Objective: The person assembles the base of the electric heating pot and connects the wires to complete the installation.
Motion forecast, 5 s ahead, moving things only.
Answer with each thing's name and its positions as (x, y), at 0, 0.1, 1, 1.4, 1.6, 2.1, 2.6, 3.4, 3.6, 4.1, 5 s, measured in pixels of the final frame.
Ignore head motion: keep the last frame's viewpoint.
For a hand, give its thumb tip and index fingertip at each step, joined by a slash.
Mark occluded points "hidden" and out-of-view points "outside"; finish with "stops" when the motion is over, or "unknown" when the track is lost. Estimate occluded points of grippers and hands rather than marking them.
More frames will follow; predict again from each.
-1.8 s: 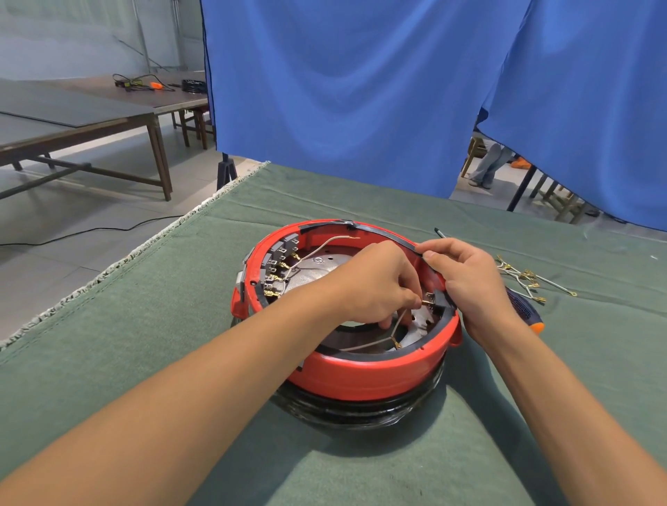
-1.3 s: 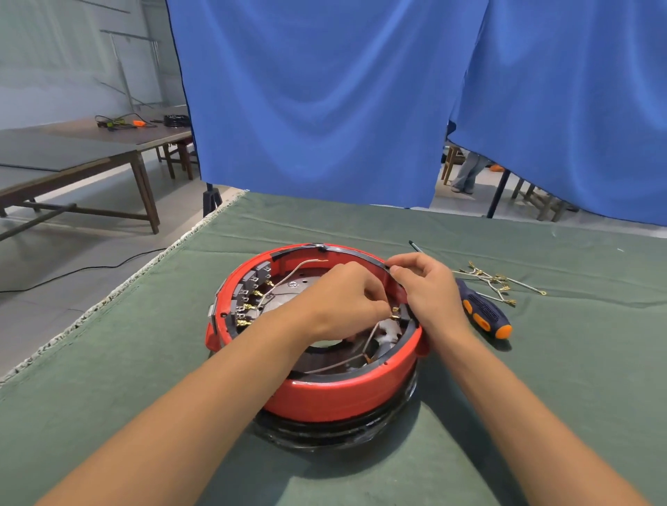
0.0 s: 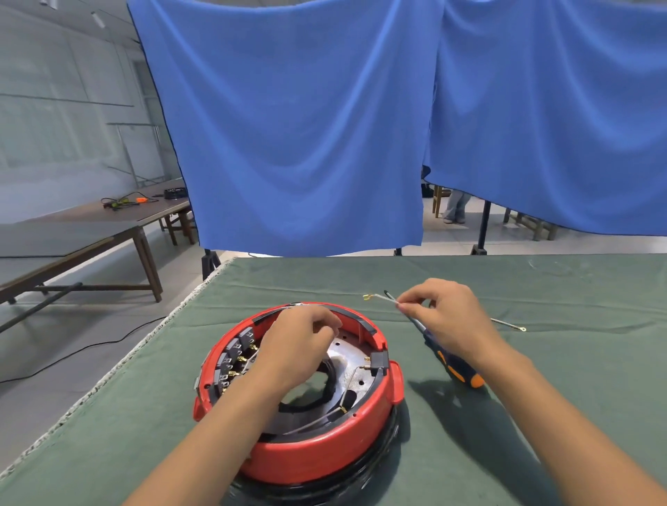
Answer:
single white wire with brass terminals: (384, 298) (371, 305) (347, 304) (354, 308) (348, 305) (352, 315) (342, 315) (327, 317) (296, 324) (288, 347) (242, 382)
left hand: (324, 329)/(344, 328) (327, 323)/(345, 313) (322, 307)/(329, 306) (312, 303)/(322, 297) (304, 300)/(313, 297) (325, 308)/(336, 305) (328, 318)/(343, 312) (321, 303)/(322, 324) (279, 304)/(284, 338) (203, 314)/(218, 311) (221, 334)/(236, 322)
right hand: (397, 303)/(393, 305) (380, 309)/(376, 313) (380, 316)/(362, 303) (419, 318)/(390, 299) (424, 315)/(391, 296) (382, 302)/(370, 296) (344, 325)/(349, 329) (326, 320)/(325, 321) (296, 325)/(295, 328) (248, 367)/(246, 371) (229, 385)/(228, 397)

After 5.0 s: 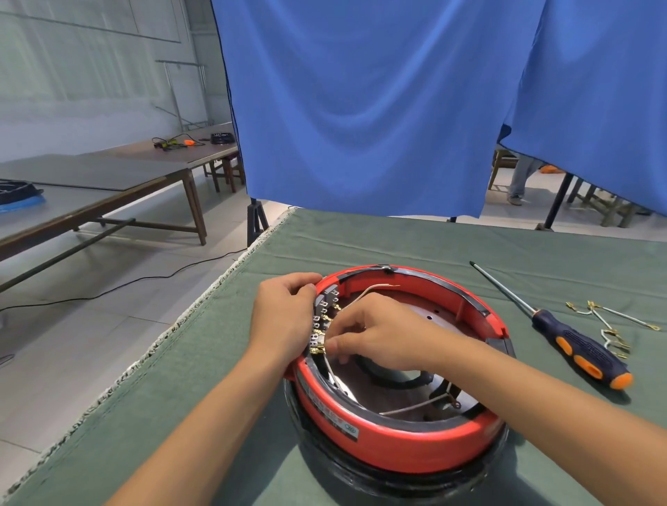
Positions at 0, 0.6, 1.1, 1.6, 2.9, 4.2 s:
single white wire with brass terminals: (339, 342) (348, 330) (347, 340) (354, 330) (343, 345) (332, 347)
right hand: (324, 343)/(324, 356) (339, 323)/(336, 327) (341, 340)/(340, 341) (354, 334)/(351, 328) (334, 355)/(343, 356) (323, 355)/(333, 352)

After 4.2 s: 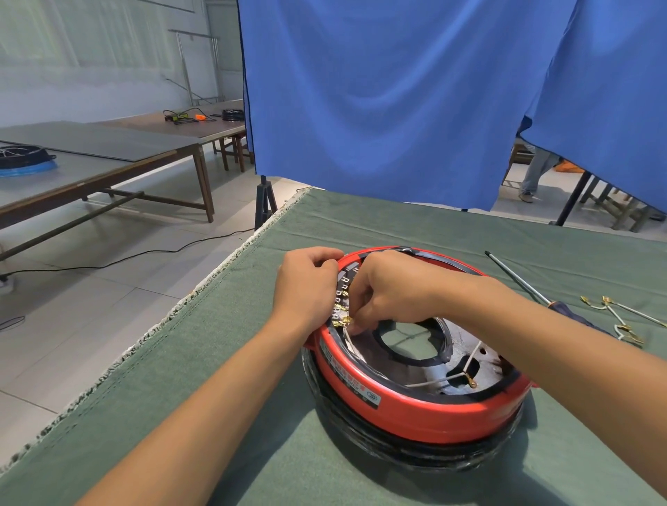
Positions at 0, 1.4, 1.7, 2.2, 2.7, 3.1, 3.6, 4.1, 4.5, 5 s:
red round pot base: (421, 344) (424, 345) (425, 344) (420, 344) (422, 344) (436, 351) stops
single white wire with brass terminals: (351, 321) (348, 321) (345, 322) (354, 317) (372, 311) (379, 314) (358, 323) (364, 323) (384, 324) (383, 325)
right hand: (342, 329)/(353, 327) (340, 327)/(345, 322) (334, 321)/(347, 325) (350, 318)/(350, 321) (364, 311)/(353, 315) (370, 314)/(375, 321) (351, 325)/(356, 329) (360, 326)/(360, 330) stops

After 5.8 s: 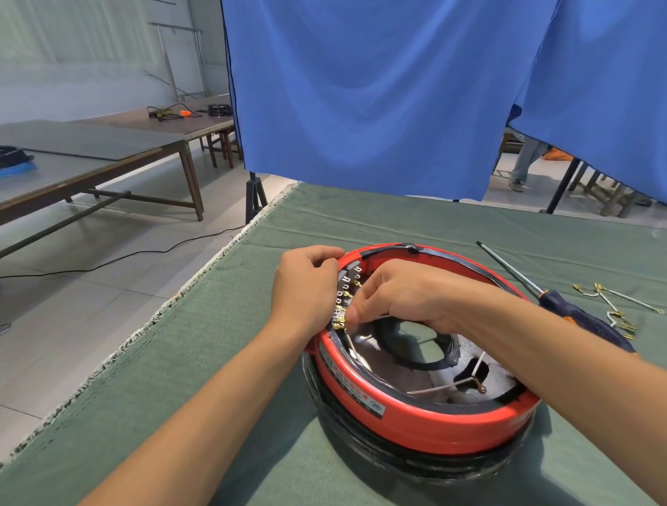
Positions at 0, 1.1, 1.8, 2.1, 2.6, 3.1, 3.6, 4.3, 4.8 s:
red round pot base: (424, 348) (428, 351) (406, 360) (404, 358) (423, 365) (433, 366) (436, 369) (463, 384) (463, 384)
single white wire with brass terminals: (370, 318) (422, 320) stops
white wire with several brass terminals: (621, 323) (621, 323) (621, 323) (607, 314) (582, 297) (625, 346) (592, 298) (591, 265) (575, 280)
left hand: (330, 263)/(346, 252) (356, 268)/(359, 263) (460, 305)/(456, 248) (438, 277)/(456, 244) (464, 296)/(482, 258) (458, 292)/(471, 266) (458, 291)/(470, 277) (513, 278)/(532, 262) (461, 248)/(481, 268)
right hand: (345, 320)/(345, 323) (488, 271)/(475, 269) (514, 294)/(494, 309) (566, 289)/(554, 290) (592, 307)/(575, 318) (577, 323)/(578, 326) (574, 292)/(579, 310) (538, 254)/(539, 249) (525, 260)/(540, 261)

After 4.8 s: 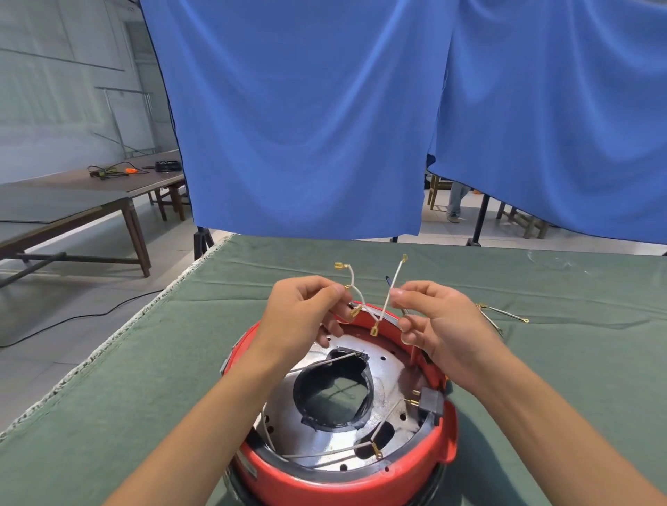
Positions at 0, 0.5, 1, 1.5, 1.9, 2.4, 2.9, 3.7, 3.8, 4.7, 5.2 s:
red round pot base: (340, 407) (340, 407) (340, 407) (302, 410) (292, 418) (326, 404) (353, 391) (350, 392) (355, 395) stops
white wire with several brass terminals: (367, 309) (344, 318) (369, 296) (386, 297) (370, 311) (435, 318) stops
bent white wire with three terminals: (487, 316) (487, 316) (487, 316) (487, 316) (487, 316) (476, 316) (467, 315) (437, 274) (412, 265) (367, 282) (351, 295)
left hand: (337, 288)/(350, 303) (328, 292)/(324, 318) (328, 288)/(325, 281) (302, 338)/(319, 295) (297, 343)/(313, 306) (321, 318)/(344, 294) (350, 312)/(363, 281) (340, 295)/(350, 286) (341, 289)/(354, 286) (343, 274)/(352, 284) (347, 286)/(344, 313)
right hand: (386, 293)/(397, 292) (352, 331)/(353, 332) (359, 318)/(361, 321) (376, 309)/(379, 321) (360, 326)/(362, 333) (450, 316)/(444, 316) (478, 321)/(474, 320) (431, 281)/(426, 291) (406, 271)/(398, 284) (364, 289)/(363, 310) (361, 299)/(365, 305)

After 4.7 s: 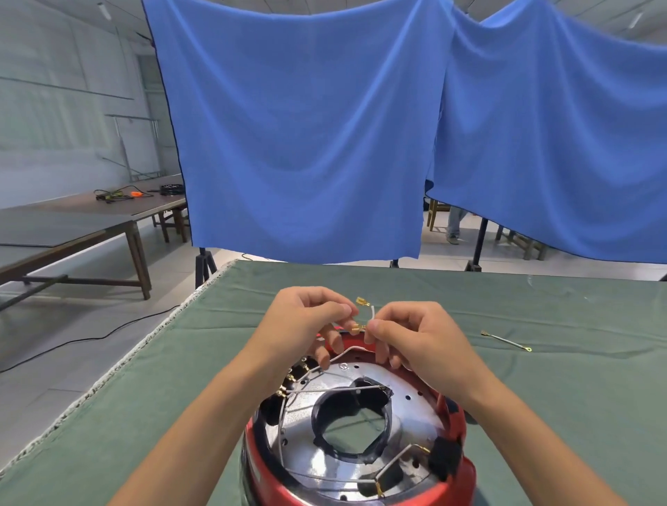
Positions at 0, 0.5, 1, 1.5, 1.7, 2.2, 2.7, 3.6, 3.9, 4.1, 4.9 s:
bent white wire with three terminals: (370, 316) (354, 330) (336, 343) (333, 344) (324, 347) (300, 376) (290, 377) (287, 379) (288, 378) (288, 377) (284, 374)
left hand: (347, 307)/(355, 317) (350, 318)/(348, 346) (332, 324)/(327, 340) (335, 322)/(338, 327) (328, 315)/(331, 328) (288, 332)/(292, 352) (290, 329)/(290, 351) (291, 331)/(296, 348) (291, 330)/(300, 346) (291, 331)/(299, 347) (292, 331)/(282, 366)
right hand: (367, 322)/(367, 344) (364, 332)/(368, 338) (351, 339)/(348, 320) (327, 340)/(332, 341) (318, 338)/(320, 340) (303, 365)/(298, 366) (299, 370)/(294, 371) (293, 368)/(292, 369) (297, 367)/(294, 368) (298, 367)/(294, 371) (295, 362)/(289, 369)

